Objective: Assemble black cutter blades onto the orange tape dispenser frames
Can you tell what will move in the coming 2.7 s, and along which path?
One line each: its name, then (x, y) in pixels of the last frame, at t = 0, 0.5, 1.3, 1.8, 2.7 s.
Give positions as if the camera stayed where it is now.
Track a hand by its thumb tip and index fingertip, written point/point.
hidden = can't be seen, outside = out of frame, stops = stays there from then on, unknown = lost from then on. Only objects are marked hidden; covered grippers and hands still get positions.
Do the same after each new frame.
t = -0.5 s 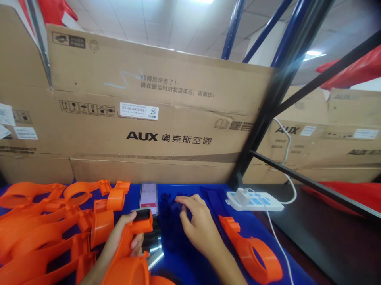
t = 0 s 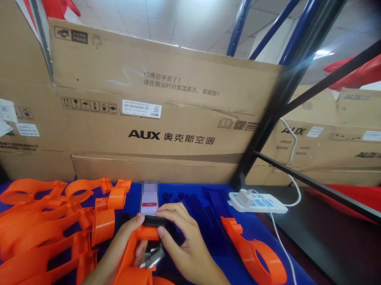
orange tape dispenser frame: (135, 260) (106, 250) (141, 255) (108, 254) (145, 230)
metal cutter blade: hidden hidden (153, 223) (177, 200) hidden
left hand: (143, 212)/(135, 246) (116, 204)/(127, 201) (151, 226)/(158, 244) (122, 203)/(117, 238) (128, 203)/(135, 205)
right hand: (161, 227)/(155, 216) (161, 223)/(157, 218) (159, 222)/(159, 228) (182, 201)/(181, 205) (176, 251)/(161, 207)

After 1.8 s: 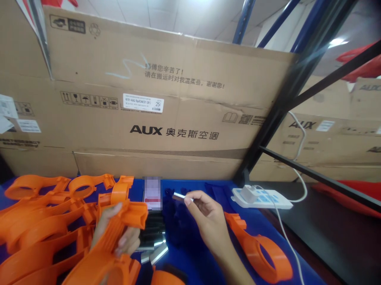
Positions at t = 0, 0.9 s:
orange tape dispenser frame: (112, 249) (149, 226)
left hand: (125, 199)/(121, 234) (131, 199)/(138, 201)
right hand: (186, 197)/(185, 201) (182, 248)/(165, 204)

